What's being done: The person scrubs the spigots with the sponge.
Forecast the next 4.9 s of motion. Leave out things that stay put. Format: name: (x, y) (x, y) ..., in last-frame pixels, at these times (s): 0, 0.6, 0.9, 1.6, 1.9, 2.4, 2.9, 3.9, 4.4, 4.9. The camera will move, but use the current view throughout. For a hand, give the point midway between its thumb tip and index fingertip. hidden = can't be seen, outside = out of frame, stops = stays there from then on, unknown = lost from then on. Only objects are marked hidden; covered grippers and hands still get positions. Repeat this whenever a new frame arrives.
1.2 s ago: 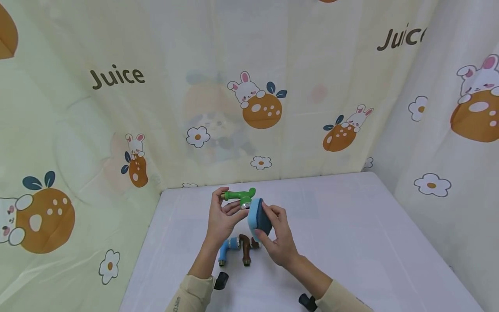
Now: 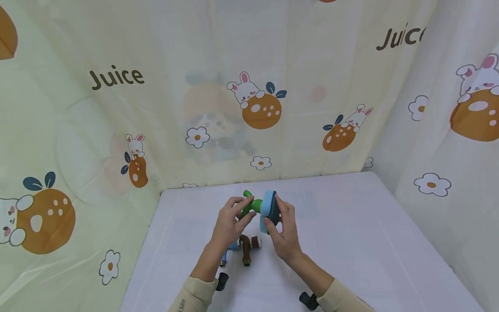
green spigot: (252, 205) (251, 208) (251, 210) (255, 212) (258, 214) (259, 217) (258, 222) (261, 230) (267, 238) (269, 240)
blue two-layer sponge: (269, 211) (268, 213) (268, 213) (272, 213) (272, 211) (273, 211) (271, 211) (278, 211) (287, 213) (293, 216)
left hand: (262, 203) (262, 206) (262, 209) (263, 211) (265, 212) (268, 215) (269, 220) (272, 227) (277, 235) (280, 236)
right hand: (277, 207) (275, 208) (274, 207) (277, 203) (278, 201) (280, 200) (278, 201) (286, 202) (294, 205) (299, 208)

